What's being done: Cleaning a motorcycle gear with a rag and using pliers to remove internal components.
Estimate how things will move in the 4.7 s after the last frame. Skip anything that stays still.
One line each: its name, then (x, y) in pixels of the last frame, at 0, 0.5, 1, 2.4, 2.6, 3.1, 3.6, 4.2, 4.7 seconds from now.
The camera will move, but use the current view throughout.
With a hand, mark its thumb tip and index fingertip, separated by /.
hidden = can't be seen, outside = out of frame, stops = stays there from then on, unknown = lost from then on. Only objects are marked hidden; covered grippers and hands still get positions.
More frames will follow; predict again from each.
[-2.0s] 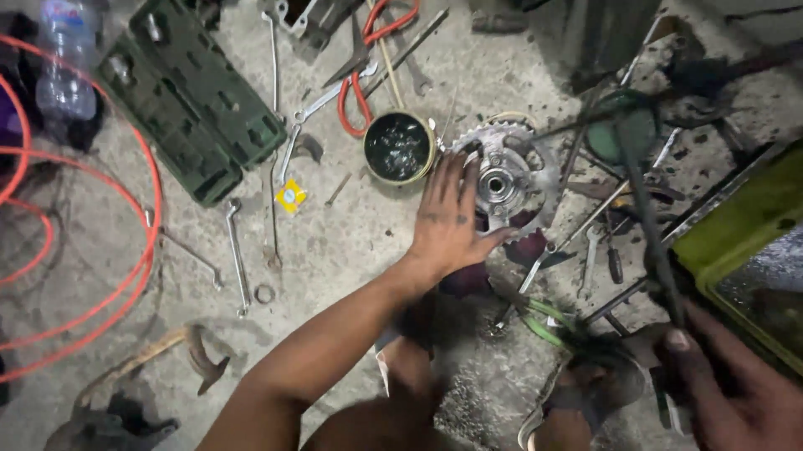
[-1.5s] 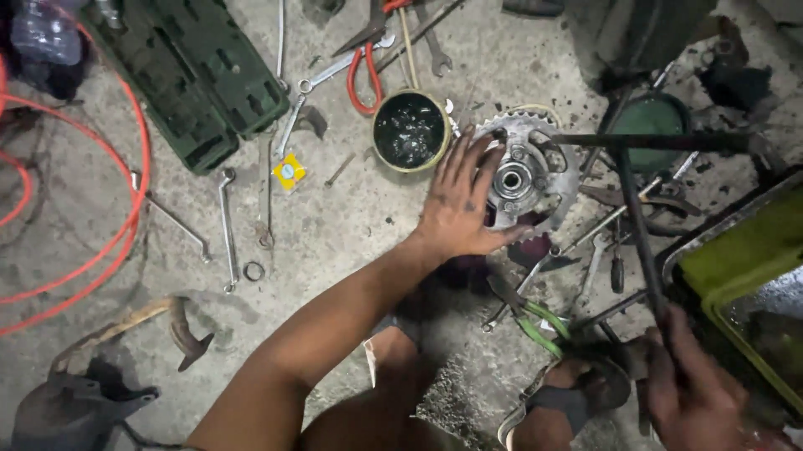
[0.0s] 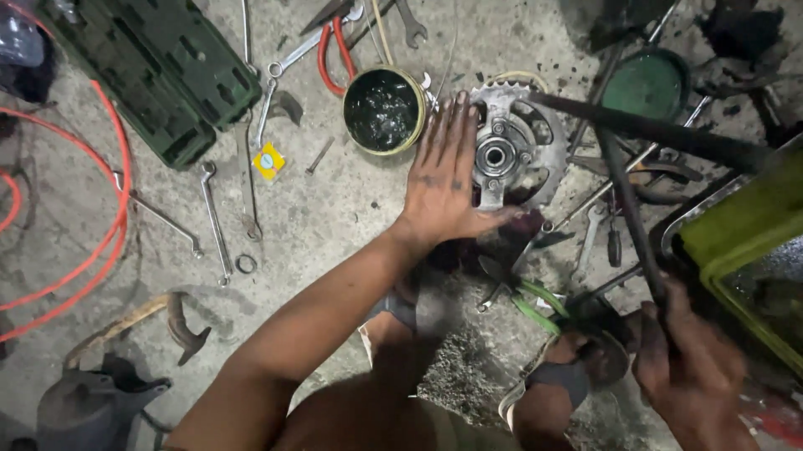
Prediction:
dark T-handle socket wrench: (626, 200) (577, 197) (592, 205) (574, 196) (613, 200) (574, 199) (569, 181) stops
right hand: (653, 314)/(660, 279) (643, 325)/(645, 277) (641, 321)/(651, 286) (637, 312)/(637, 265) (652, 322)/(664, 283) (639, 321)/(644, 282) (636, 311)/(636, 262) (640, 308)/(642, 260) (631, 308)/(634, 262)

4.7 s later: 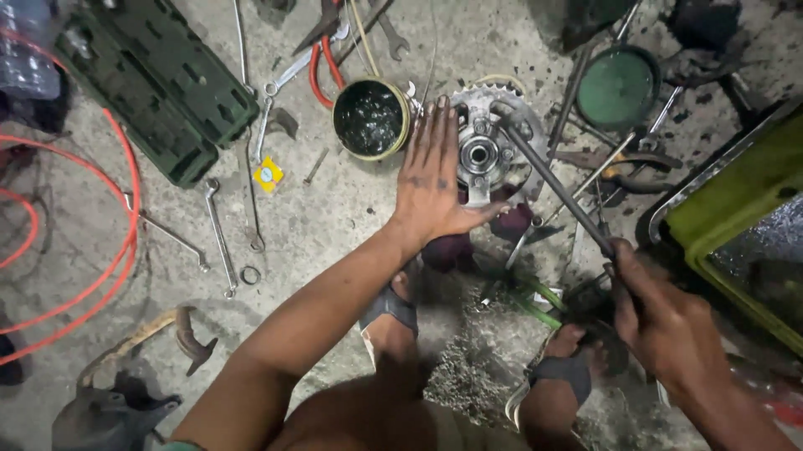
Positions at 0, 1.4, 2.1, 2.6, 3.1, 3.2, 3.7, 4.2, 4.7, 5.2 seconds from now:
dark T-handle socket wrench: (552, 179) (561, 189) (668, 186) (733, 184) (667, 87) stops
motorcycle sprocket with hub: (478, 154) (479, 151) (483, 148) (481, 150) (467, 167) (468, 166) (466, 168) (466, 153) stops
green-handled pliers: (519, 291) (519, 291) (519, 291) (519, 291) (527, 291) (523, 288) (549, 275) (570, 160) (559, 161) (551, 167)
left hand: (509, 204)/(451, 116) (510, 205)/(453, 115) (513, 110)/(487, 61) (482, 87)/(464, 77) (436, 120)/(426, 118) (440, 119)/(428, 117) (429, 124)/(425, 126) (419, 117)/(413, 116) (422, 109)/(404, 107) (423, 115)/(416, 113)
right hand: (625, 294)/(622, 248) (629, 304)/(628, 260) (676, 300)/(675, 275) (704, 286)/(685, 253) (572, 294)/(576, 291) (554, 288)/(551, 283) (562, 302)/(555, 274) (602, 226)/(591, 180) (574, 209)/(574, 171) (580, 220)/(573, 178)

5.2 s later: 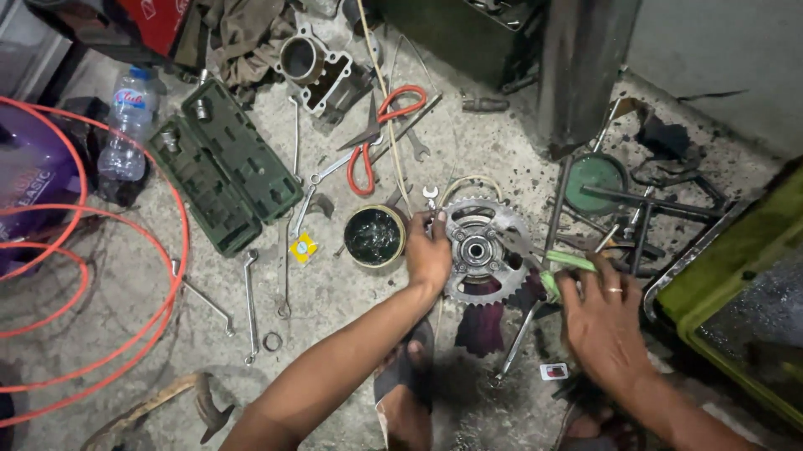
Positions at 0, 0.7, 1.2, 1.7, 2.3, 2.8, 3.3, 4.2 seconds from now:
green-handled pliers: (542, 261) (543, 230) (545, 242) (545, 248) (550, 249) (547, 237) (543, 228) (549, 245)
right hand: (573, 311)/(563, 274) (591, 242)/(580, 243) (588, 243)/(581, 232) (587, 257)/(583, 245) (583, 269)/(576, 248) (573, 259)/(581, 235) (574, 254)/(577, 215) (585, 255)/(590, 246)

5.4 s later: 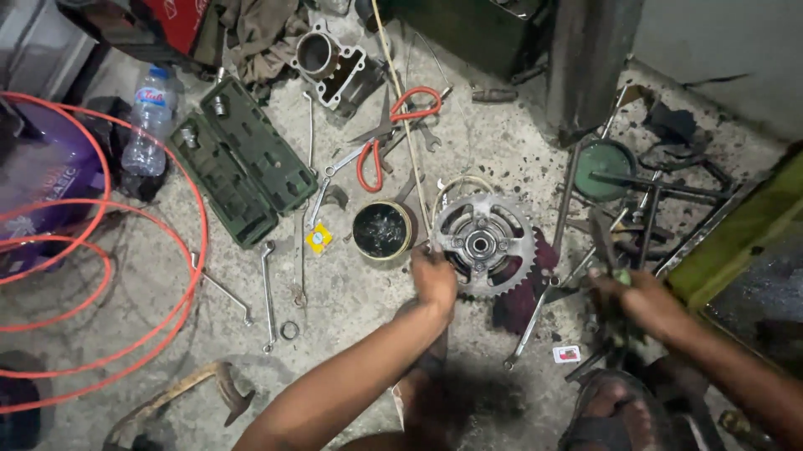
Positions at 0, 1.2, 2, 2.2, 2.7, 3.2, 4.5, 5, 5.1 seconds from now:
motorcycle sprocket with hub: (481, 244) (505, 237) (485, 224) (487, 231) (495, 232) (491, 229) (500, 232) stops
green-handled pliers: (610, 261) (547, 179) (576, 280) (545, 292) (536, 289) (535, 283) (549, 294) stops
left hand: (438, 251)/(430, 250) (445, 295)/(451, 289) (470, 191)/(456, 200) (466, 205)/(456, 216) (477, 209)/(473, 225) (461, 208)/(463, 229) (516, 203)/(496, 192) (502, 195)/(483, 186) (497, 194)/(480, 185)
right hand: (597, 277)/(595, 298) (535, 198)/(536, 183) (577, 301)/(570, 294) (547, 309)/(550, 324) (546, 319)/(550, 332) (544, 323)/(559, 320) (539, 316)/(554, 322) (539, 311)/(539, 303) (541, 312)/(541, 299)

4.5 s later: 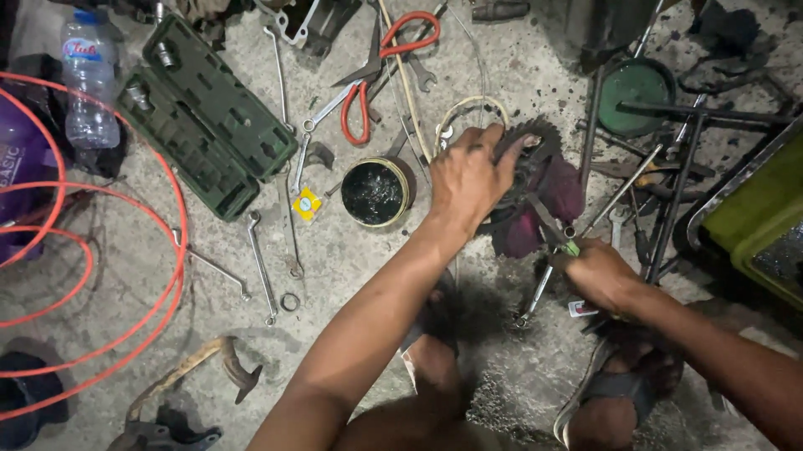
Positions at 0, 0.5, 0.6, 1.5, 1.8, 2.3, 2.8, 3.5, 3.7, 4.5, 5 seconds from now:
green-handled pliers: (561, 239) (560, 234) (564, 239) (577, 237) (573, 225) (551, 232) (559, 232) (558, 236) (562, 236) (564, 237) (572, 236)
left hand: (524, 142)/(499, 128) (506, 133)/(482, 121) (500, 132)/(478, 120) (501, 127)/(475, 109) (501, 128)/(476, 111) (500, 130)/(476, 116) (512, 131)/(487, 129) (510, 136)/(488, 135) (508, 136)/(487, 139) (510, 136)/(491, 129) (502, 127)/(482, 117)
right hand: (549, 265)/(565, 268) (550, 262)/(549, 250) (552, 265)/(552, 247) (594, 268)/(593, 267) (581, 253)/(602, 263) (553, 249)/(569, 273) (546, 238)/(561, 256) (541, 243)/(553, 231) (543, 246)/(576, 288) (553, 262)/(562, 266) (551, 261)/(566, 255)

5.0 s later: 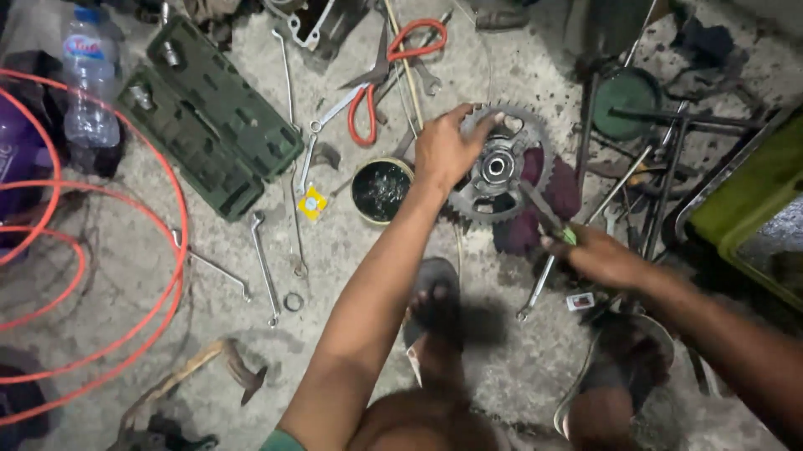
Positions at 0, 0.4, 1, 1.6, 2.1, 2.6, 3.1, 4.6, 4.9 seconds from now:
dark T-handle socket wrench: (665, 194) (665, 194) (665, 194) (665, 194) (665, 194) (665, 194) (665, 194) (618, 246) (641, 245)
green-handled pliers: (560, 228) (556, 227) (557, 222) (557, 234) (556, 227) (559, 224) (554, 280) stops
left hand: (492, 125)/(472, 117) (491, 125)/(471, 117) (489, 125)/(466, 112) (486, 124)/(459, 118) (484, 123)/(460, 118) (489, 129)/(467, 122) (487, 126)/(461, 119) (479, 130)/(455, 121) (479, 131)/(453, 123)
right hand: (541, 251)/(554, 247) (552, 254)/(569, 253) (568, 247)/(596, 259) (567, 254)/(574, 255) (580, 268)/(569, 241) (592, 261)/(583, 238) (577, 291)/(582, 270) (674, 345)/(675, 312) (682, 347)/(683, 312)

